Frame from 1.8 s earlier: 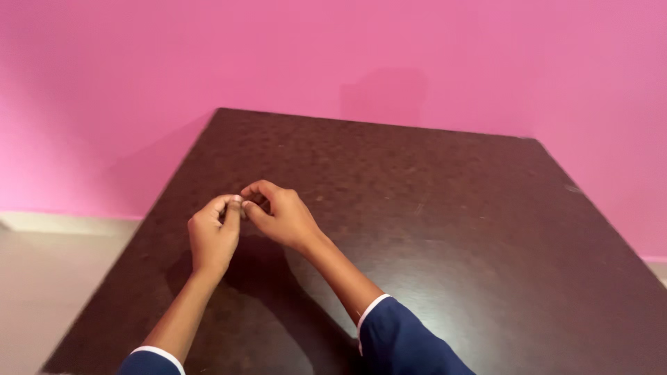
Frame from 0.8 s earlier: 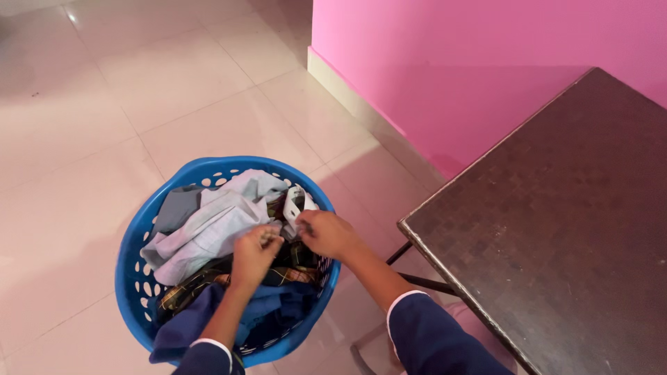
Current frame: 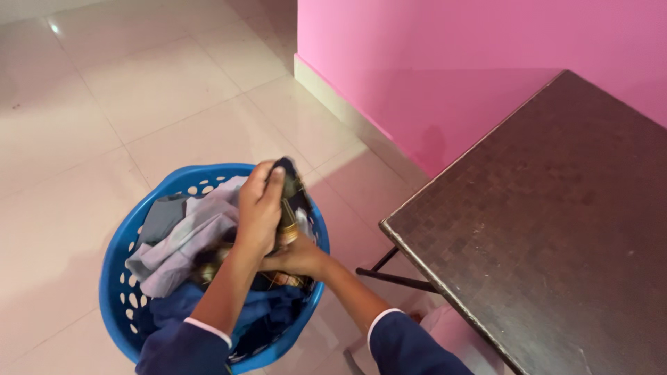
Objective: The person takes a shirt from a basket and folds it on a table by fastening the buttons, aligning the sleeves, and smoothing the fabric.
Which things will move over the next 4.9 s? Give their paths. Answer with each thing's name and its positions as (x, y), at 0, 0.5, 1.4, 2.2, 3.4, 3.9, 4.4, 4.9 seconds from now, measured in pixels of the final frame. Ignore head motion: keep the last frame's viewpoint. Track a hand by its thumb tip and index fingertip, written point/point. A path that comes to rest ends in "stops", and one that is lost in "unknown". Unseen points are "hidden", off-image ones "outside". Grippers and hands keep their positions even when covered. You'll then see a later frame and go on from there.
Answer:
navy and yellow plaid shirt: (286, 224) (289, 217) (304, 172) (408, 160) outside outside outside outside
left hand: (280, 172)/(286, 172) (281, 237)/(269, 222) (286, 105)/(291, 94) (342, 129)/(356, 128) outside outside outside outside
right hand: (256, 263)/(258, 217) (296, 179)/(290, 200) (283, 183)/(287, 171) (574, 97)/(570, 93) outside outside outside outside

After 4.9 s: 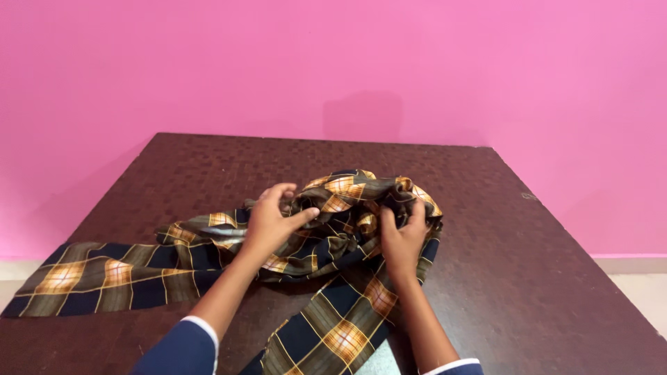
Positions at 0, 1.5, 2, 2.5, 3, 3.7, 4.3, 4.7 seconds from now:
navy and yellow plaid shirt: (328, 240) (336, 257) (321, 258) (327, 254) (320, 255) (318, 241) (329, 189) (324, 239)
left hand: (313, 209)/(295, 189) (328, 214)/(322, 205) (315, 187)/(319, 192) (297, 199)/(295, 189) (272, 199)/(271, 179) (241, 174)/(240, 182) (166, 105)/(166, 105) (261, 189)/(257, 189)
right hand: (387, 207)/(398, 196) (374, 219)/(381, 193) (347, 231)/(361, 192) (390, 215)/(399, 203) (405, 211)/(414, 199) (412, 169)/(414, 174) (466, 58)/(473, 63) (416, 134)/(423, 133)

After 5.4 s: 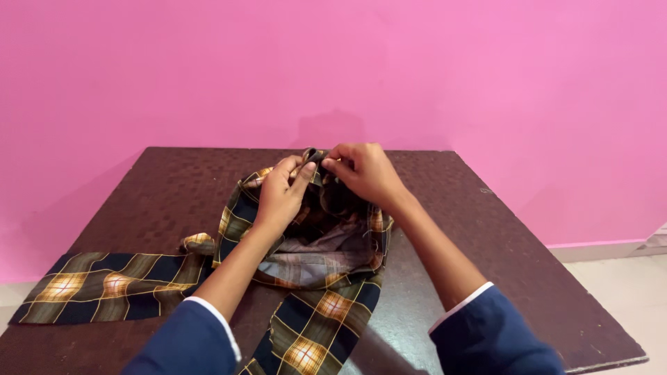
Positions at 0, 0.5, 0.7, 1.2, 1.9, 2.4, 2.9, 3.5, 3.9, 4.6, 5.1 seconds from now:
navy and yellow plaid shirt: (311, 245) (320, 236) (322, 234) (319, 234) (313, 242) (312, 234) (310, 255) stops
left hand: (313, 166)/(310, 166) (323, 168)/(321, 166) (339, 178)/(331, 166) (329, 186)/(323, 182) (239, 160)/(228, 167) (221, 157)/(220, 154) (287, 209)/(287, 199) (298, 214)/(297, 205) (303, 212)/(301, 211) (312, 209)/(310, 208) (314, 208)/(316, 208)
right hand: (326, 163)/(329, 158) (355, 130)/(353, 130) (379, 123)/(372, 129) (379, 122)/(373, 133) (397, 145)/(399, 142) (418, 129)/(422, 129) (339, 195)/(341, 186) (331, 206)/(333, 194) (321, 211)/(321, 199) (323, 208)/(322, 199) (329, 210)/(331, 195)

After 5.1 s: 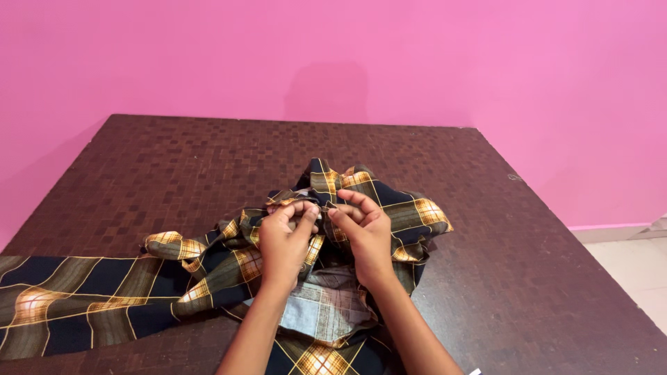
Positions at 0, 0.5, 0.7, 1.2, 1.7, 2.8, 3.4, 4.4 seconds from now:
right hand: (334, 213)/(338, 193) (335, 212)/(343, 188) (327, 215)/(345, 190) (321, 218)/(335, 202) (319, 218)/(326, 211) (319, 219)/(322, 211) (319, 221)/(322, 215) (327, 211)/(324, 210)

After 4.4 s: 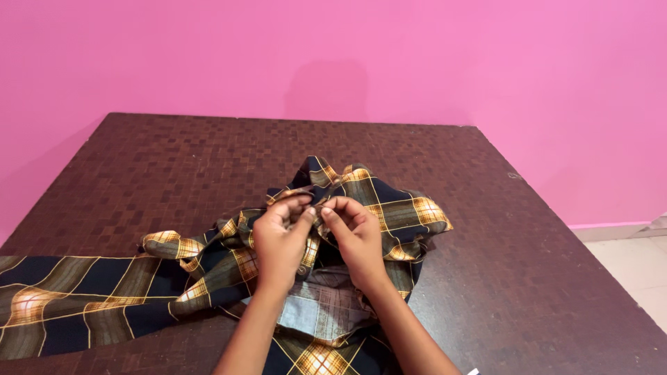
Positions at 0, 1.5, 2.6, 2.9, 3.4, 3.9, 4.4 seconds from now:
left hand: (312, 210)/(310, 197) (326, 213)/(320, 202) (316, 209)/(317, 211) (310, 209)/(316, 208) (315, 210)/(321, 210) (319, 209)/(321, 210) (326, 213)/(325, 212)
right hand: (326, 210)/(323, 210) (338, 212)/(325, 197) (345, 209)/(344, 192) (337, 210)/(347, 186) (333, 215)/(351, 184) (332, 214)/(354, 180) (324, 222)/(343, 195)

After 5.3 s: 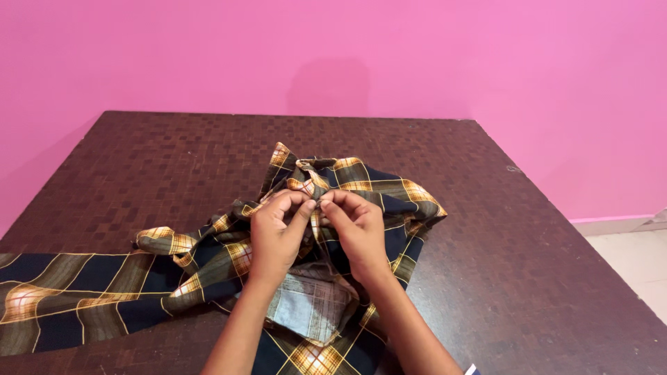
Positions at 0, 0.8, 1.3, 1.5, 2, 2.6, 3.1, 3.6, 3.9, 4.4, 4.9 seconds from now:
navy and yellow plaid shirt: (311, 260) (317, 263) (318, 243) (317, 260) (315, 261) (314, 262) (311, 231) (303, 248) (306, 250) stops
left hand: (311, 202)/(310, 202) (327, 215)/(322, 197) (300, 213)/(307, 180) (318, 210)/(317, 197) (323, 209)/(320, 202) (307, 207)/(306, 198) (242, 154)/(240, 148) (298, 201)/(290, 193) (298, 209)/(290, 202) (301, 205)/(297, 197) (312, 211)/(311, 204)
right hand: (325, 204)/(320, 201) (347, 194)/(344, 186) (375, 190)/(361, 180) (361, 187)/(350, 178) (345, 203)/(336, 182) (366, 204)/(367, 173) (364, 142)/(355, 119) (335, 204)/(361, 190) (352, 198)/(355, 197) (364, 203)/(353, 203) (346, 208)/(365, 207)

